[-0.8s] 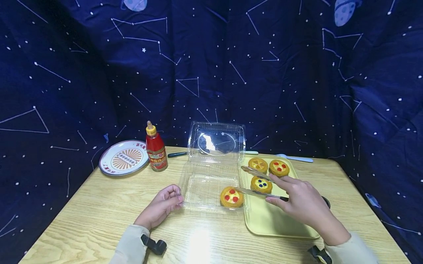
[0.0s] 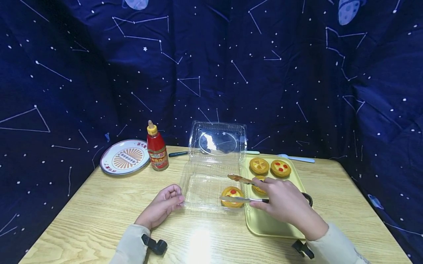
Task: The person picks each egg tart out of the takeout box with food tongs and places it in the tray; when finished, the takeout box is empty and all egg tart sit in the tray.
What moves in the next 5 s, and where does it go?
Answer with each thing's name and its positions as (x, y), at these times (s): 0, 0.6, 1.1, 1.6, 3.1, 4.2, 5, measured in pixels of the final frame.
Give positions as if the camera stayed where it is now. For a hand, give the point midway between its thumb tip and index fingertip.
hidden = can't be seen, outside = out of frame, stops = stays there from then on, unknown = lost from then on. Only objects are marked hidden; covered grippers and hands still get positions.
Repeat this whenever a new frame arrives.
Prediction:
metal food tongs with black handles: (258, 193) (254, 195) (247, 193) (249, 194) (305, 191) (312, 197) (324, 192)
egg tart with red berries: (233, 197) (233, 197) (227, 194) (226, 194) (278, 179) (287, 188) (287, 188)
right hand: (256, 193) (252, 196) (246, 193) (247, 194) (303, 187) (310, 194) (324, 188)

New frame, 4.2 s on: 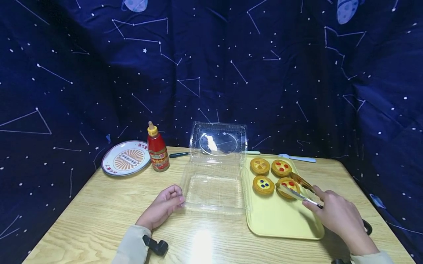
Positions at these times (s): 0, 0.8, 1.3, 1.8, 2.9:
metal food tongs with black handles: (313, 197) (325, 192) (332, 190) (332, 189) (327, 193)
right hand: (311, 193) (325, 187) (332, 183) (332, 183) (330, 188)

